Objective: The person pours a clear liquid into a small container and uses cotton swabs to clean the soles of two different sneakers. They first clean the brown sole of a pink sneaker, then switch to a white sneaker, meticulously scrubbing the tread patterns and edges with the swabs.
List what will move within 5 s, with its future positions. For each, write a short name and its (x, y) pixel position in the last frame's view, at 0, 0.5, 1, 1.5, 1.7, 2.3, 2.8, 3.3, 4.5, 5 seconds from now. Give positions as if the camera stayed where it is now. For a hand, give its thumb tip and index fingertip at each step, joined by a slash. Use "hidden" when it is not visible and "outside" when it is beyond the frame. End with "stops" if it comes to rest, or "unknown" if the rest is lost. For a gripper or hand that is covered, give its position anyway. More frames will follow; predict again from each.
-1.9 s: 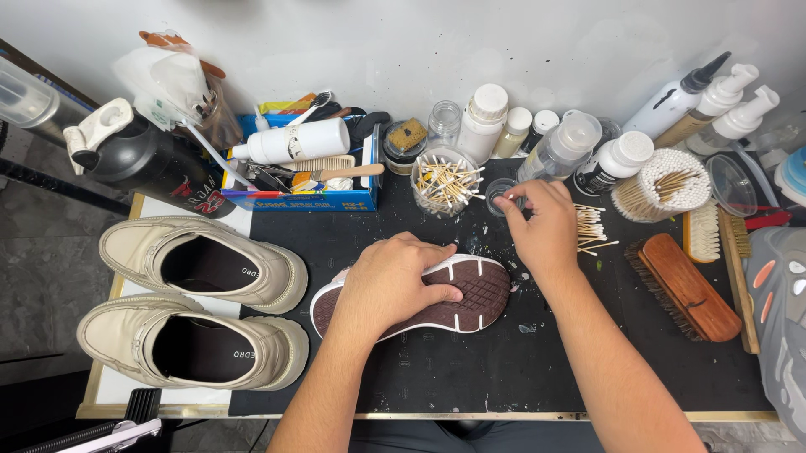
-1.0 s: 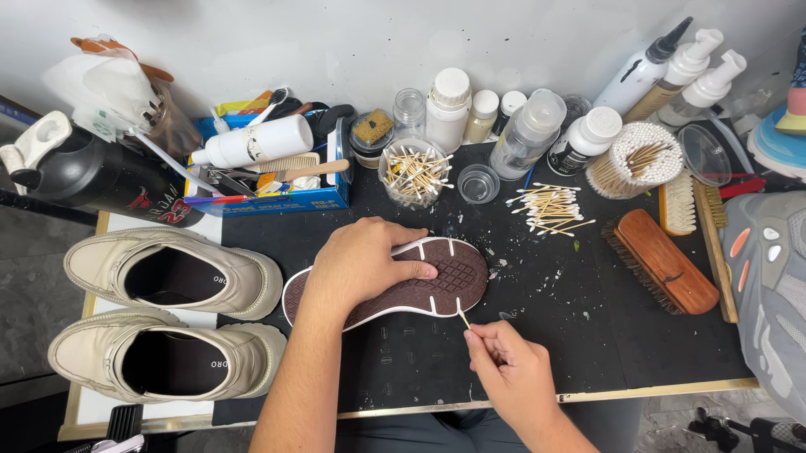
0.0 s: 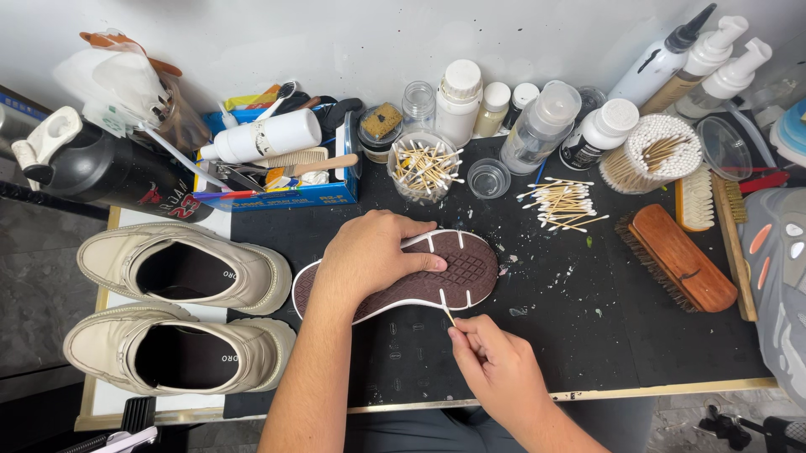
pink sneaker with brown sole: (397, 276) (396, 275) (393, 276) (385, 284) (386, 285) (424, 295) stops
wooden cotton swab: (452, 320) (449, 314) (453, 303) (463, 238) (462, 238) (455, 291) (441, 287) (442, 288) (433, 270) (431, 272)
left hand: (446, 271)/(432, 229) (444, 270)/(430, 229) (438, 266)/(433, 217) (357, 313)/(325, 246) (370, 336)/(308, 260) (408, 339)/(376, 252) (408, 341)/(378, 255) stops
right hand: (453, 337)/(456, 332) (448, 327)/(453, 331) (456, 313)/(459, 313) (463, 246)/(465, 241) (462, 244)/(464, 241) (448, 297)/(451, 287) (430, 291)/(441, 285) (424, 289)/(413, 284) (429, 273)/(427, 264) (422, 275)/(428, 271)

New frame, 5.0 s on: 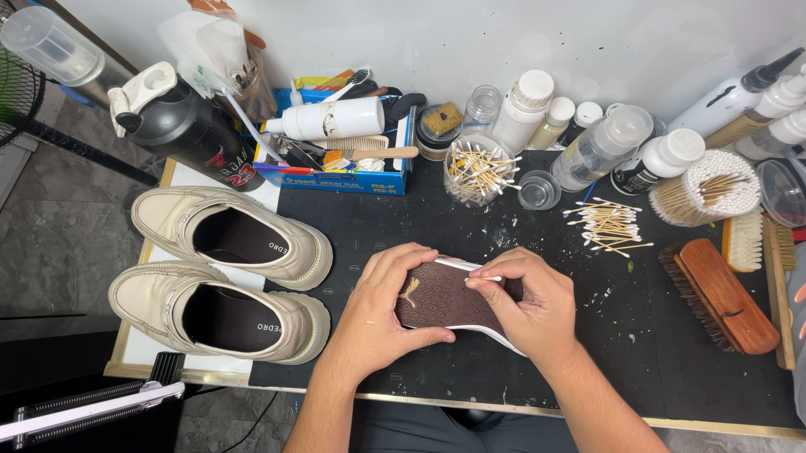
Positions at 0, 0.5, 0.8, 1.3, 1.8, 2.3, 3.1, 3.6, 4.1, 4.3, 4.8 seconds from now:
pink sneaker with brown sole: (471, 299) (473, 300) (472, 300) (472, 300) (469, 299) (485, 306) (489, 305) (489, 301) (508, 306) (511, 313) (484, 289)
wooden cotton swab: (485, 278) (490, 275) (484, 269) (489, 280) (489, 276) (584, 303) (571, 296) (582, 289) (615, 285) (622, 271) (580, 263)
left hand: (453, 347)/(433, 253) (454, 345)/(434, 253) (453, 346)/(435, 254) (453, 346)/(431, 252) (455, 341)/(422, 244) (455, 347)/(433, 257) (457, 347)/(432, 259) (445, 336)/(430, 250) (409, 262)/(426, 267) (407, 274)/(423, 292) (459, 332)/(443, 294)
right hand: (475, 279)/(482, 276) (480, 275)/(485, 271) (477, 271)/(477, 265) (480, 283)/(489, 282) (478, 277)/(495, 280) (574, 305)/(589, 306) (559, 297)/(573, 296) (572, 287)/(586, 292) (640, 286)/(624, 288) (643, 269)/(629, 273) (582, 260)/(580, 263)

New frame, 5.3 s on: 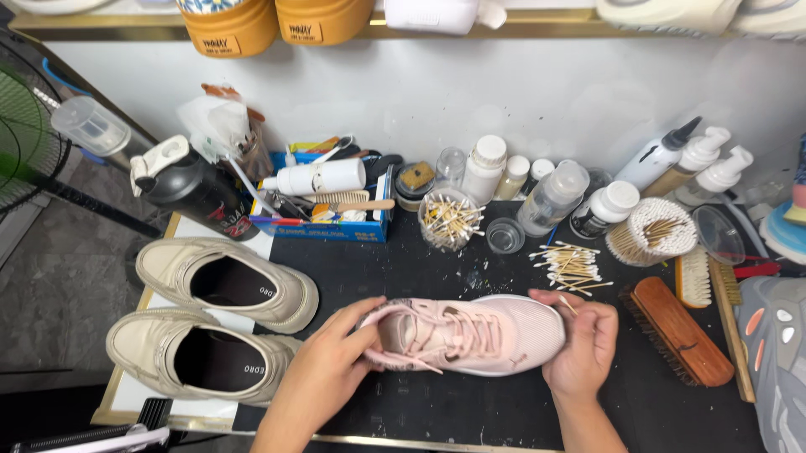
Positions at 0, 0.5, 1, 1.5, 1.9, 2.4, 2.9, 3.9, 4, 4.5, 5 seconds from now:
pink sneaker with brown sole: (461, 336) (633, 35) outside outside outside outside outside hidden hidden hidden hidden
white sneaker with cream sole: (665, 13) (665, 13) (665, 13) (665, 13) outside (581, 144) (446, 278) (454, 323) (459, 326) (439, 312) (434, 319)
wooden cotton swab: (568, 305) (561, 311) (547, 305) (544, 308) (550, 309) (557, 306) (620, 290) (585, 311) (585, 313) (578, 316) (611, 302)
left hand: (378, 365)/(372, 345) (553, 183)/(474, 141) outside outside outside unknown
right hand: (589, 315)/(575, 315) (569, 306)/(560, 311) (552, 304)/(547, 310) (545, 305)/(544, 312) (552, 304)/(550, 311) (570, 302)/(553, 312) (626, 319)/(591, 310) (549, 337)/(560, 328) (549, 338)/(559, 330) (587, 327)/(568, 336) (612, 308)/(610, 306)

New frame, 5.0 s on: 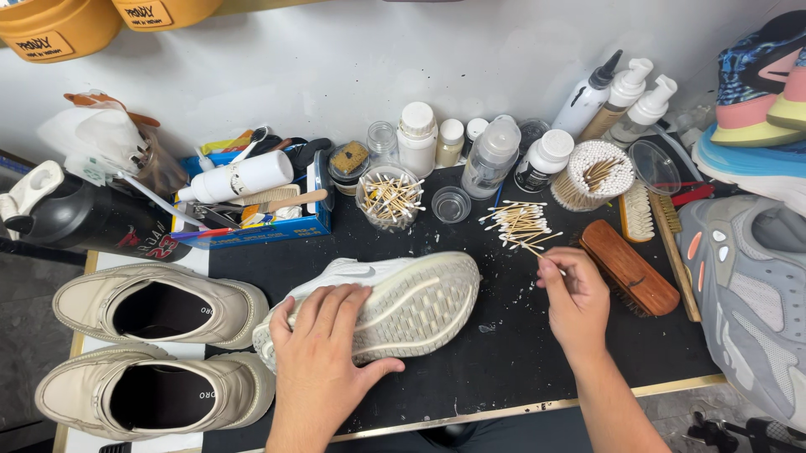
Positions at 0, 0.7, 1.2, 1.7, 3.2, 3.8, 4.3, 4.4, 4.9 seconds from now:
white sneaker with cream sole: (370, 311) (370, 322) (368, 321) (372, 326) (375, 322) (387, 331) (387, 302) (386, 305) (394, 317)
wooden cotton swab: (542, 258) (457, 209) (493, 256) (509, 283) (477, 259) (530, 280) (519, 291) (518, 290) (514, 280)
left hand: (399, 366)/(361, 287) (420, 342)/(388, 281) (422, 328)/(389, 288) (447, 376)/(440, 274) (340, 338)/(291, 323) (408, 350)/(417, 245) (413, 317)/(422, 252) (414, 312)/(415, 256) (453, 348)/(423, 278)
right hand: (543, 263)/(541, 262) (462, 215)/(463, 210) (499, 261)/(506, 261) (519, 284)/(524, 288) (483, 274)/(476, 283) (543, 290)/(539, 297) (520, 297)/(531, 294) (518, 294)/(529, 291) (515, 282)/(527, 279)

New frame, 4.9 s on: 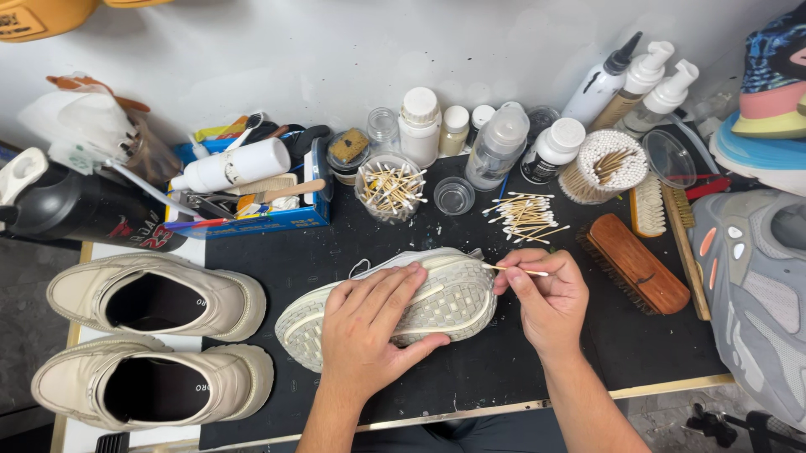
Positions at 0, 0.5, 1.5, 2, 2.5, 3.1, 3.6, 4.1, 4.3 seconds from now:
white sneaker with cream sole: (388, 308) (391, 304) (391, 299) (390, 300) (390, 302) (387, 304) (390, 303) (416, 256) (410, 323)
wooden cotton swab: (514, 269) (513, 273) (495, 276) (500, 281) (502, 282) (484, 272) (506, 287) (543, 285) (568, 274)
left hand: (449, 340)/(418, 268) (452, 339)/(424, 269) (453, 338)/(425, 271) (452, 338)/(424, 272) (452, 339)/(424, 272) (412, 323)/(407, 294) (325, 332)/(310, 319) (423, 303)/(392, 199) (465, 363)/(483, 251)
right hand: (515, 272)/(527, 269) (511, 275)/(524, 273) (501, 285)/(514, 292) (506, 284)/(517, 293) (508, 286)/(519, 295) (488, 277)/(499, 276) (505, 293)/(513, 291) (549, 298)/(541, 294) (571, 288)/(568, 278)

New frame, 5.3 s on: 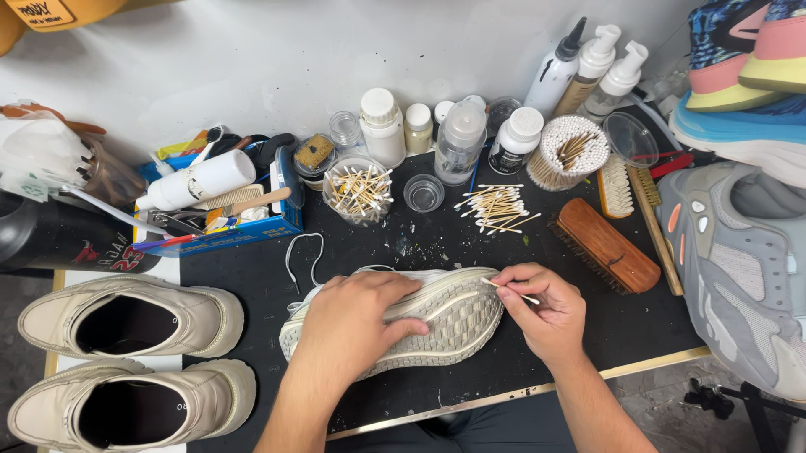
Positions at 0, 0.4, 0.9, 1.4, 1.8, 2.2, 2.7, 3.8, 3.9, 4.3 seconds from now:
white sneaker with cream sole: (394, 320) (384, 311) (369, 314) (366, 319) (369, 321) (355, 323) (375, 315) (341, 324) (346, 325) (358, 325)
wooden cotton swab: (509, 291) (498, 283) (484, 287) (474, 283) (494, 262) (357, 179) hidden hidden hidden hidden
left hand: (429, 332)/(416, 284) (382, 314)/(372, 295) (357, 311)/(345, 292) (359, 319)/(349, 304) (356, 330)/(346, 312) (342, 347)/(314, 321) (323, 339)/(284, 312) (432, 362)/(407, 274) (440, 360)/(423, 273) (451, 363)/(455, 280)
right hand: (503, 291)/(512, 291) (491, 283)/(500, 284) (478, 288)/(487, 289) (467, 284)/(477, 284) (492, 264)/(495, 262) (354, 192)/(359, 168) (463, 275)/(456, 242) (516, 244)/(519, 226) (514, 244)/(517, 229) (502, 244)/(510, 240)

